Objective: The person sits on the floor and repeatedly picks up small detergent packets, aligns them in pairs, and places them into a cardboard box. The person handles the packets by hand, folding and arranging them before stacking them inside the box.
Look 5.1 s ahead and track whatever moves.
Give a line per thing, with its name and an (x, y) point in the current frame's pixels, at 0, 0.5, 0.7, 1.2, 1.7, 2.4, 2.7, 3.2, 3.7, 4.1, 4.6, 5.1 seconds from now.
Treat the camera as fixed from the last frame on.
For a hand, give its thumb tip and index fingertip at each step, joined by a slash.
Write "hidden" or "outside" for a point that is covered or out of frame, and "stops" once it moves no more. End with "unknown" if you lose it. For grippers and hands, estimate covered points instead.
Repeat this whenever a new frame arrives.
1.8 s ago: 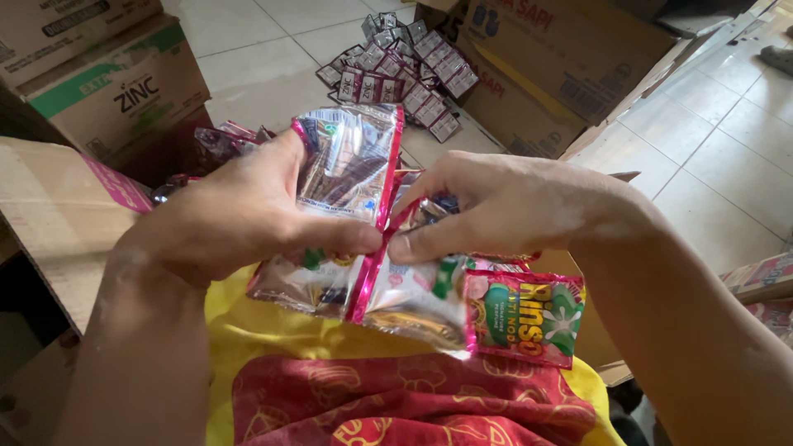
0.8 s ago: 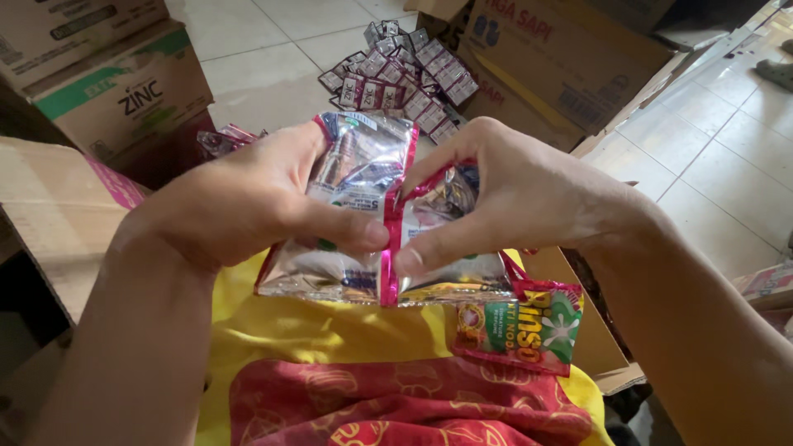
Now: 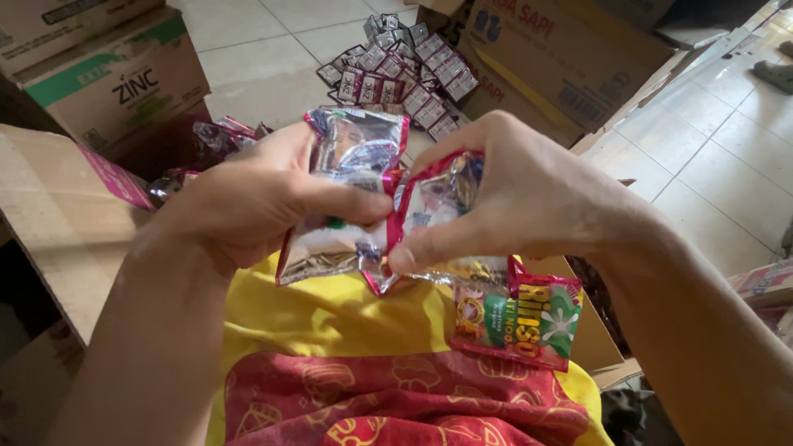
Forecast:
pink and silver detergent sachet strip: (344, 196) (335, 178) (304, 153) (349, 169) (383, 154) (391, 130) hidden hidden hidden hidden hidden hidden
pink and silver detergent sachet strip: (440, 217) (455, 202) (519, 173) (445, 184) (453, 187) (451, 167) stops
single Rinso detergent sachet: (518, 320) (518, 320) (518, 320) (518, 320) (494, 309) hidden hidden hidden hidden hidden hidden hidden
double-row Rinso sachet strips: hidden hidden hidden hidden hidden hidden (584, 228) (584, 228) (584, 228) (584, 228) (591, 234) (667, 143)
open cardboard box: (595, 310) (595, 310) (595, 310) (595, 310) (595, 310) (595, 310) (595, 310) (600, 231) (585, 244) (591, 247) (600, 250) (624, 252)
left hand: (379, 203)/(375, 141) (382, 198)/(366, 189) (335, 161)/(334, 157) (361, 229)/(342, 118) (489, 264)/(486, 117) (428, 155)/(424, 130) (538, 258)/(541, 232) (513, 310)/(506, 309) (498, 311)/(491, 317) (499, 306)/(491, 314) (512, 302)/(515, 290) (552, 237)/(557, 206)
right hand: (399, 260)/(400, 203) (427, 226)/(441, 192) (476, 156)/(504, 126) (427, 251)/(509, 122) (471, 196)/(495, 168) (560, 251)/(556, 250) (498, 257)/(493, 272) (478, 264)/(481, 291) (554, 365)/(540, 353) (568, 359)/(555, 351) (559, 344)/(559, 337) (572, 220)/(579, 219)

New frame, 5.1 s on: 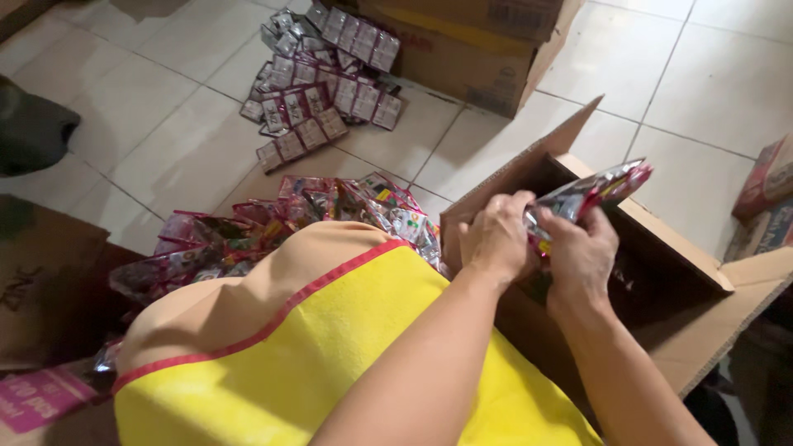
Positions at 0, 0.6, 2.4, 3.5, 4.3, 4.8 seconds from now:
double-row Rinso sachet strips: (585, 201) (487, 144) (278, 174) (349, 253) (293, 379) (274, 316)
left hand: (536, 231)/(530, 191) (466, 160)/(454, 116) outside outside/(110, 376) (9, 399)/(3, 313) (59, 304)/(70, 261)
right hand: (548, 212)/(557, 205) (508, 156)/(545, 53) (165, 81)/(251, 25) (313, 173)/(271, 226) (218, 273)/(207, 275) (181, 247)/(204, 189)

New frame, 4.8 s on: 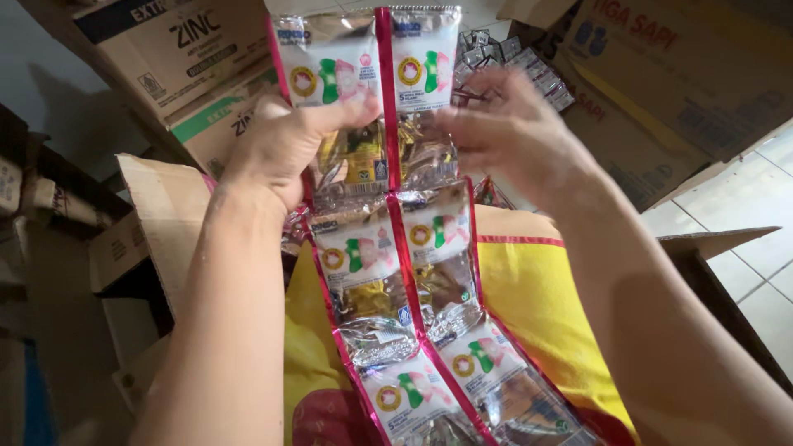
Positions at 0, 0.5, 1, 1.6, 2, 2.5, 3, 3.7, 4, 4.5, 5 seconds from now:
double-row Rinso sachet strips: (396, 235) (401, 279) (408, 270) (403, 272) (405, 267) (420, 319) (425, 330) (426, 311) (410, 294) (385, 274) (373, 237)
left hand: (371, 112)/(367, 96) (403, 70)/(396, 58) (422, 85)/(409, 110) (417, 52)/(417, 73) unknown
right hand: (439, 124)/(457, 99) (409, 102)/(417, 103) (434, 122)/(433, 119) (417, 91)/(428, 83) (399, 73)/(405, 78) (392, 162)/(377, 136) (395, 213)/(405, 199) (397, 164)/(416, 160) (413, 218)/(405, 150) (441, 304)/(428, 219) (407, 174)/(394, 159)

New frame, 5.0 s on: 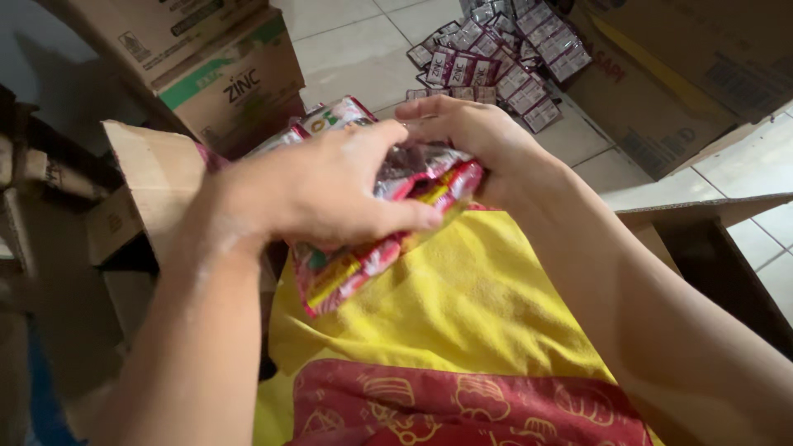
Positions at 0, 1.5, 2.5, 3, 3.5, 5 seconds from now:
double-row Rinso sachet strips: (378, 198) (378, 216) (386, 226) (388, 236) (392, 246) (391, 247)
left hand: (437, 219)/(404, 147) (336, 110)/(332, 119) (371, 79)/(368, 104) (372, 64)/(360, 84) (380, 129)/(387, 137) (424, 212)/(409, 220)
right hand: (414, 131)/(401, 115) (388, 99)/(391, 98) (419, 79)/(429, 77) (391, 96)/(406, 92) (385, 152)/(418, 148) (425, 249)/(439, 252)

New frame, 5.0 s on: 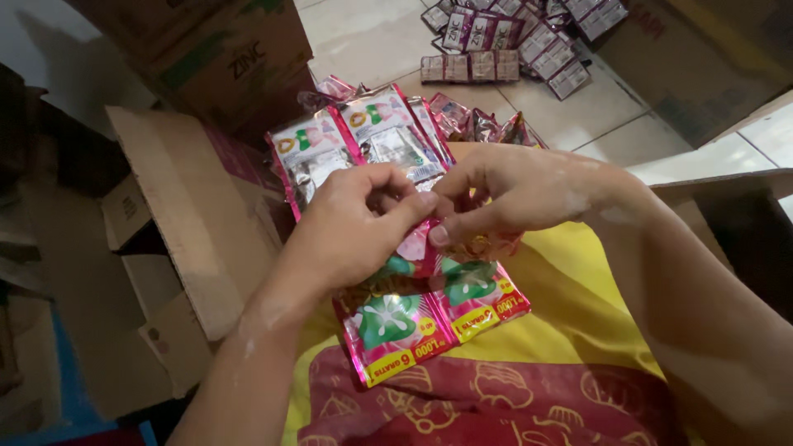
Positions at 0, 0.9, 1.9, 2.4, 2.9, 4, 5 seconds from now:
double-row Rinso sachet strips: (396, 235) (361, 190) (361, 190) (361, 190) (361, 190) (361, 190) (380, 234)
small bunch of Rinso sachets: hidden hidden hidden hidden hidden (751, 213) (454, 152)
open cardboard box: (725, 248) (725, 248) (773, 285) (756, 292) (736, 297) (721, 263) (721, 263)
left hand: (428, 200)/(413, 208) (773, 325)/(746, 300) (703, 330)/(691, 308) (691, 320)/(685, 311) (721, 347)/(703, 338) (766, 168)/(704, 137) (333, 145)/(248, 109)
right hand: (430, 241)/(446, 243) (691, 231)/(678, 220) (667, 309)/(668, 307) (676, 320)/(679, 321) (665, 345)/(669, 348) (751, 194)/(743, 189) (435, 136)/(452, 154)

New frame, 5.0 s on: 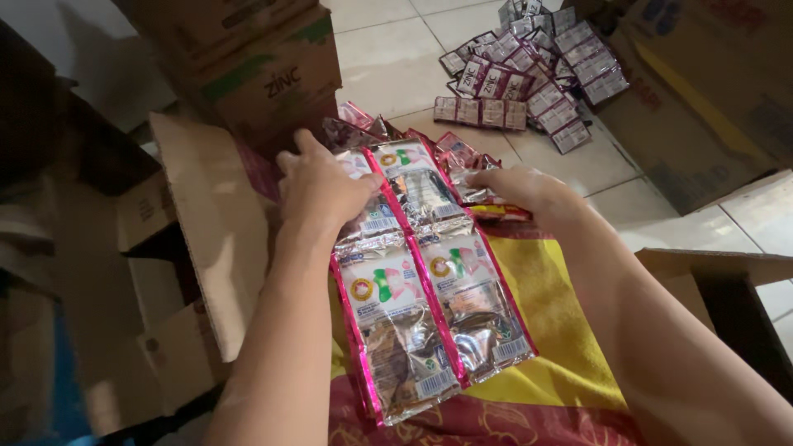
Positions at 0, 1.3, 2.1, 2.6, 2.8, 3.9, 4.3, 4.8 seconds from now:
double-row Rinso sachet strips: (419, 273) (429, 289) (416, 281) (428, 238) (461, 234) (441, 293) (428, 286) (410, 292)
left hand: (379, 180)/(301, 136) (357, 100)/(369, 136) (349, 102)/(357, 101) outside (389, 37)/outside (426, 92)/(392, 71) (412, 269)/(416, 220) (253, 138)/(336, 160)
right hand: (470, 181)/(483, 199) (477, 84)/(466, 113) (422, 203)/(416, 203) (558, 57)/(511, 43) (564, 49)/(544, 18) (524, 70)/(494, 43) (508, 82)/(461, 113) (436, 181)/(418, 148)

